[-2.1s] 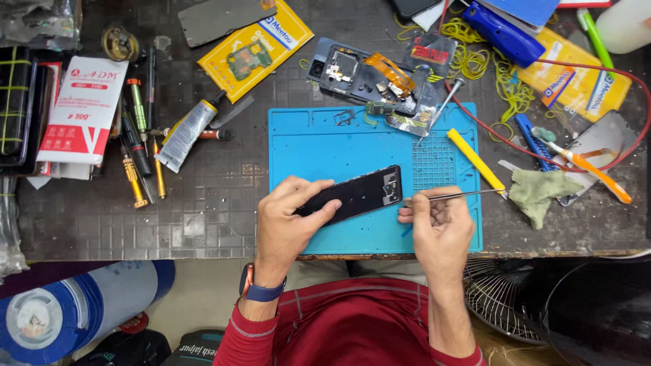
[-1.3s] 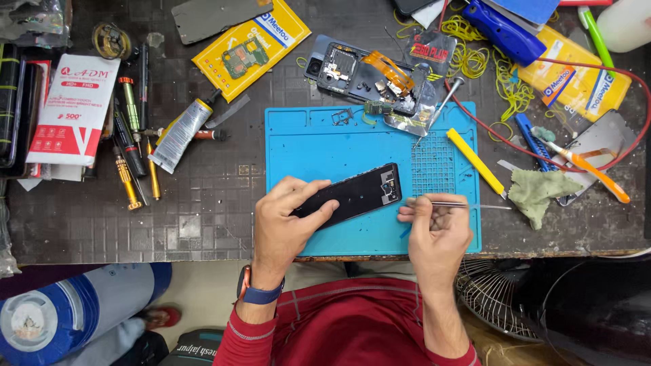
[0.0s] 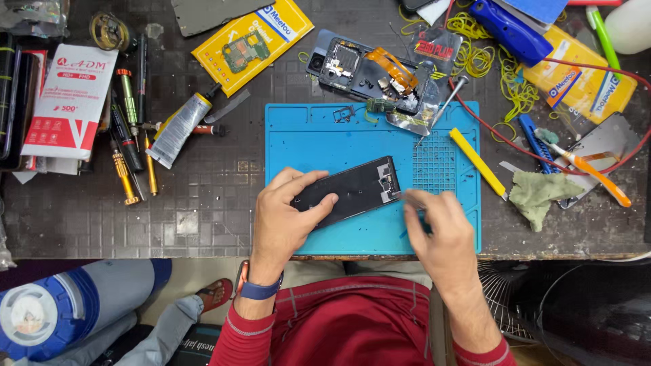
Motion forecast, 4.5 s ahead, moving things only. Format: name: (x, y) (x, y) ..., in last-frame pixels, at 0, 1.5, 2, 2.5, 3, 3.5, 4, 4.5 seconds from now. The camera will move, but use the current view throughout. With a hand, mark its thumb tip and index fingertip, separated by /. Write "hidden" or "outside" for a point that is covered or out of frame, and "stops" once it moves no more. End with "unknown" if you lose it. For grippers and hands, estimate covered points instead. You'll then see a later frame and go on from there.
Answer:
metal tweezers: (418, 208) (429, 192) (451, 210) (445, 208) (446, 208) (444, 205) (444, 208) (443, 210)
right hand: (409, 211)/(412, 195) (427, 202)/(424, 205) (416, 207)/(423, 198) (412, 206)/(420, 198) (414, 206)/(420, 200) stops

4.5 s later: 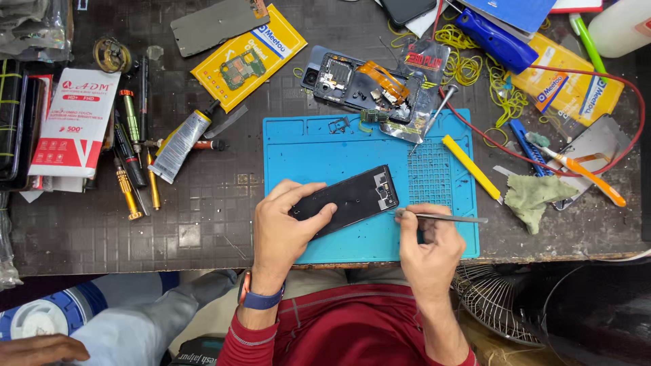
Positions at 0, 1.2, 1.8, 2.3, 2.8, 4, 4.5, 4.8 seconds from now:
metal tweezers: (439, 217) (434, 211) (434, 213) (373, 221) (371, 218) (431, 170) (429, 211) (443, 200)
right hand: (407, 211)/(412, 208) (403, 212)/(404, 205) (404, 213)/(407, 208) (397, 232)/(384, 208) (391, 224)/(383, 206) (430, 191)/(423, 198) (414, 217)/(412, 203) (410, 209)/(417, 197)

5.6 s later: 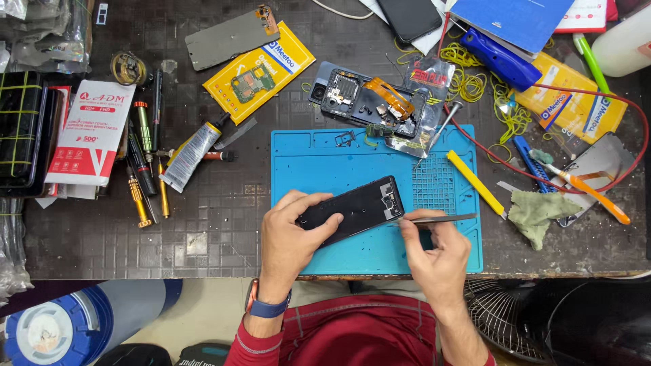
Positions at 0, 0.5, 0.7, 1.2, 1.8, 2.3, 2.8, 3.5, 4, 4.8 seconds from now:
metal tweezers: (433, 220) (436, 221) (430, 223) (426, 225) (417, 229) (419, 228) (422, 227) (424, 227) (421, 231) (424, 225)
right hand: (404, 222)/(409, 215) (406, 219)/(411, 215) (400, 221)/(404, 214) (398, 226)/(399, 219) (391, 227)/(395, 223) (392, 226)/(396, 221) (395, 227)/(398, 220) (401, 223)/(401, 219) (395, 227)/(396, 223) (396, 222)/(395, 220)

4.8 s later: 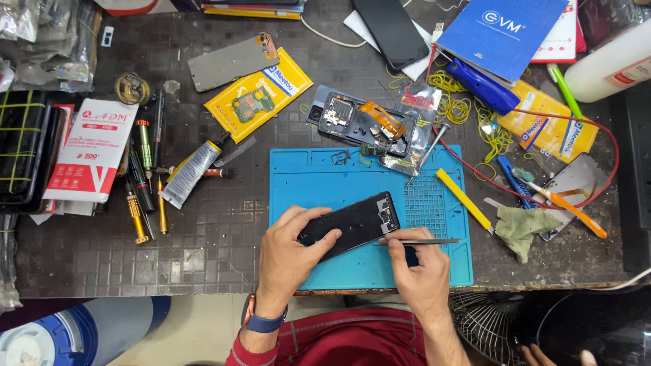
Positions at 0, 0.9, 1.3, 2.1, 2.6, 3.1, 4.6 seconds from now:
metal tweezers: (417, 241) (395, 251) (419, 249) (440, 243) (435, 241) (419, 245) (373, 263)
right hand: (391, 238)/(390, 236) (371, 250)/(373, 244) (393, 243)/(396, 239) (408, 235)/(412, 237) (407, 235)/(408, 235) (390, 241)/(394, 241) (381, 259)/(374, 239)

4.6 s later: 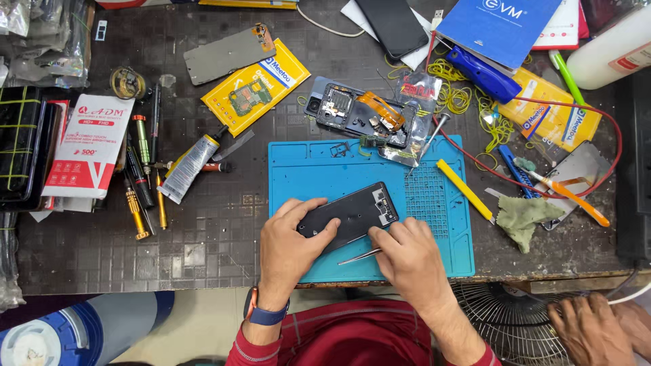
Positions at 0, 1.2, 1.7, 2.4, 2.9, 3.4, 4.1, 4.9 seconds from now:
black phone frame: (347, 218) (346, 218) (347, 219) (347, 220) (347, 219) (347, 223) (306, 183) (337, 183)
metal tweezers: (371, 253) (392, 250) (379, 259) (390, 248) (403, 238) (399, 243) (455, 220) (429, 225)
left hand: (334, 222)/(323, 200) (335, 222)/(323, 202) (334, 223)/(323, 201) (334, 224)/(323, 202) (334, 223)/(324, 202) (331, 219)/(325, 203) (294, 213)/(294, 198) (343, 215)/(329, 204)
right hand: (379, 250)/(372, 229) (384, 237)/(388, 224) (378, 240)/(379, 229) (389, 239)/(395, 231) (401, 229)/(405, 219) (389, 233)/(393, 224) (446, 225)/(441, 208) (402, 227)/(409, 217)

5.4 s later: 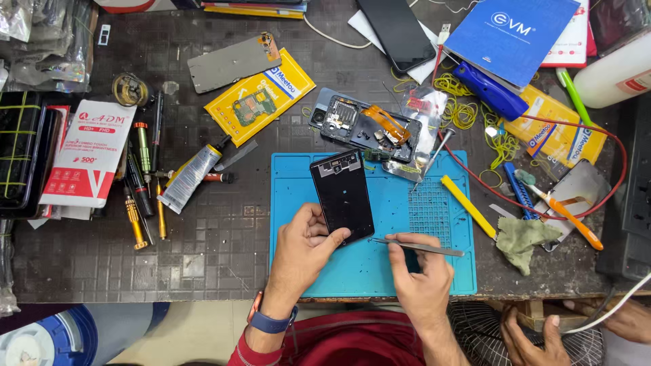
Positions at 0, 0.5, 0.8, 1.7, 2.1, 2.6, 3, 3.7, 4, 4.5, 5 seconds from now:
metal tweezers: (419, 247) (419, 246) (420, 245) (417, 246) (401, 269) (406, 267) (411, 264) (402, 270) (397, 272) (400, 272) (415, 262)
left hand: (346, 231)/(330, 220) (346, 231)/(330, 217) (346, 231)/(331, 217) (348, 229)/(329, 219) (348, 227)/(334, 204) (348, 229)/(332, 207) (349, 231)/(333, 208) (350, 230)/(332, 207) (349, 229)/(334, 206) (349, 229)/(333, 206) (350, 229)/(335, 213)
right hand: (392, 245)/(402, 237) (391, 242)/(402, 236) (393, 242)/(405, 235) (390, 243)/(395, 239) (385, 250)/(387, 244) (386, 251)/(394, 247) (389, 249)/(396, 245) (386, 251)/(390, 245) (382, 252)/(383, 245) (384, 253)/(386, 246) (392, 246)/(396, 241)

